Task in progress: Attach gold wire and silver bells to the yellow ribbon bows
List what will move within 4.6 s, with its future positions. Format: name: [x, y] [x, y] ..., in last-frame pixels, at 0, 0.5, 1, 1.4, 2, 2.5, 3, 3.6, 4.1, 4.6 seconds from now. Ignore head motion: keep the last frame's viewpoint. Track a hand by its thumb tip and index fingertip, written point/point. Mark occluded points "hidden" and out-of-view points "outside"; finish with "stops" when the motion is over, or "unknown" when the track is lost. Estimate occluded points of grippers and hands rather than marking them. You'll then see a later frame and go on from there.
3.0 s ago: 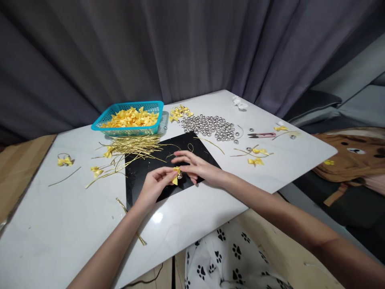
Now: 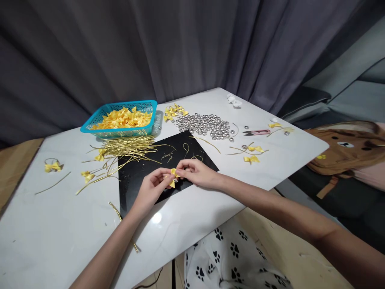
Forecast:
yellow ribbon bow with silver bell: [174, 177] [174, 172] [174, 169] [175, 171] [174, 172] [165, 171] [166, 169] [168, 175] [173, 176] [176, 180]
left hand: [176, 176]/[175, 174] [176, 176]/[173, 173] [173, 172]/[168, 170] [177, 177]/[173, 179] [172, 172]/[168, 172] [171, 174]/[169, 169] [169, 174]/[167, 169] [172, 178]/[171, 168] [173, 177]/[174, 171] [176, 182]/[175, 174]
right hand: [173, 173]/[178, 176] [175, 167]/[178, 171] [173, 172]/[176, 171] [173, 174]/[177, 173] [171, 178]/[175, 174] [175, 178]/[166, 172] [167, 168]/[176, 173] [168, 168]/[174, 171] [170, 165]/[176, 168] [192, 139]/[192, 141]

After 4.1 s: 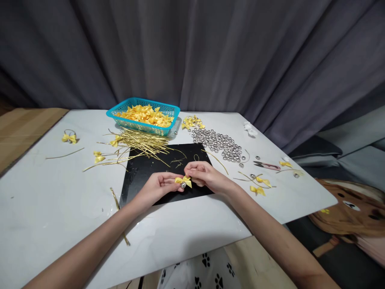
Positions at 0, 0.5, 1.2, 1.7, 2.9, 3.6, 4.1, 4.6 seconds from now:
needle with thin gold thread: hidden [200, 170] [208, 172] hidden [193, 178] [196, 162] hidden hidden
left hand: [184, 184]/[184, 178] [184, 189]/[184, 181] [183, 184]/[181, 181] [183, 180]/[179, 186] [185, 181]/[181, 183] [184, 181]/[178, 184] [185, 185]/[179, 179] [183, 176]/[180, 180]
right hand: [185, 171]/[188, 176] [211, 153]/[208, 155] [179, 189]/[179, 191] [178, 191]/[184, 193] [195, 180]/[201, 181] [210, 147]/[209, 147] [180, 178]/[181, 177] [181, 179]/[180, 174]

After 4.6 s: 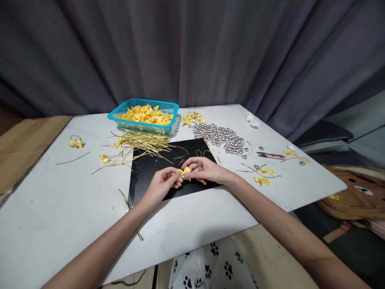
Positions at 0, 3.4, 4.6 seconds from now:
gold wire piece: hidden [140, 136] [165, 165]
left hand: [185, 172]/[184, 176] [51, 124]/[67, 124] [164, 158]/[167, 155]
right hand: [184, 175]/[183, 171] [134, 136]/[137, 132] [169, 166]/[167, 169]

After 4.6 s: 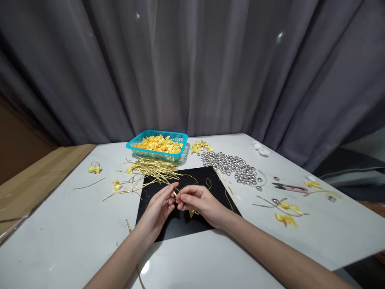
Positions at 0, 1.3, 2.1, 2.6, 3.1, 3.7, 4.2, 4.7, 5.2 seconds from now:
yellow ribbon bow with silver bell: [193, 212] [193, 212] [193, 212] [193, 212] [193, 212] [193, 212] [193, 212] [202, 208] [200, 210]
gold wire piece: [176, 194] [180, 200] [183, 205] [184, 205] [185, 203] [184, 204] [186, 199] [206, 179] [196, 188]
needle with thin gold thread: [229, 198] hidden hidden hidden hidden hidden hidden [221, 204] [232, 203]
left hand: [174, 186]/[177, 183] [176, 185]/[168, 197] [190, 200]/[180, 211] [189, 194]/[182, 210] [187, 200]/[181, 208] [187, 198]/[182, 207] [188, 198]/[185, 201] [199, 213]/[199, 211] [200, 206]/[196, 213]
right hand: [180, 196]/[177, 198] [190, 190]/[186, 193] [185, 204]/[188, 207] [184, 203]/[186, 206] [187, 200]/[187, 204] [184, 201]/[185, 203] [185, 197]/[188, 199] [207, 179]/[209, 181] [201, 187]/[201, 191]

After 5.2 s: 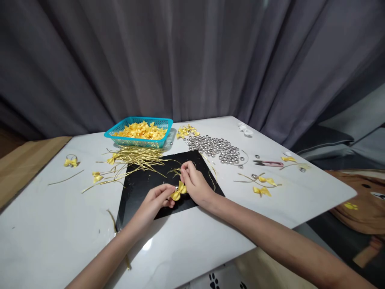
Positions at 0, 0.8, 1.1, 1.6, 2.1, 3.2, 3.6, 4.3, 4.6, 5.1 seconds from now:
yellow ribbon bow with silver bell: [179, 191] [181, 193] [182, 197] [182, 198] [169, 193] [168, 185] [170, 192] [169, 189] stops
gold wire piece: [177, 170] [177, 174] [177, 174] [181, 166] [194, 151] [173, 199] [176, 199] [175, 195] [176, 198] [175, 199]
needle with thin gold thread: [212, 181] [212, 183] [212, 182] [202, 182] [193, 182] [205, 179] [210, 178] stops
left hand: [179, 186]/[176, 194] [186, 196]/[181, 190] [190, 204]/[184, 196] [185, 205]/[184, 193] [179, 195]/[173, 194] [168, 182]/[165, 184] [173, 185]/[171, 189] [173, 187]/[173, 187] [172, 185]/[172, 187] [174, 189]/[172, 187]
right hand: [182, 169]/[182, 173] [181, 174]/[181, 177] [182, 172]/[183, 176] [187, 164]/[185, 165] [197, 152]/[195, 154] [176, 197]/[179, 197] [174, 187]/[175, 189] [171, 188]/[174, 190] [172, 184]/[174, 187] [173, 184]/[174, 188]

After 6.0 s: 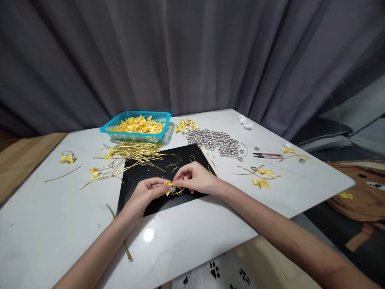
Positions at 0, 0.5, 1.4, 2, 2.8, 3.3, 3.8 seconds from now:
yellow ribbon bow with silver bell: [170, 187] [171, 187] [176, 191] [178, 196] [161, 174] [169, 194] [155, 169]
gold wire piece: [179, 192] [179, 193] [179, 201] [182, 208] [168, 177] [177, 203] [160, 174]
needle with thin gold thread: hidden hidden hidden [171, 185] [199, 181] [211, 190] [189, 188]
left hand: [174, 186]/[171, 185] [175, 187]/[172, 184] [176, 191]/[174, 190] [178, 197]/[174, 193] [157, 177]/[155, 173] [167, 194]/[166, 190] [150, 174]/[150, 170]
right hand: [173, 185]/[174, 185] [172, 185]/[175, 185] [171, 170]/[169, 186] [168, 179]/[174, 185] [252, 190]/[245, 187] [272, 186]/[271, 194] unknown

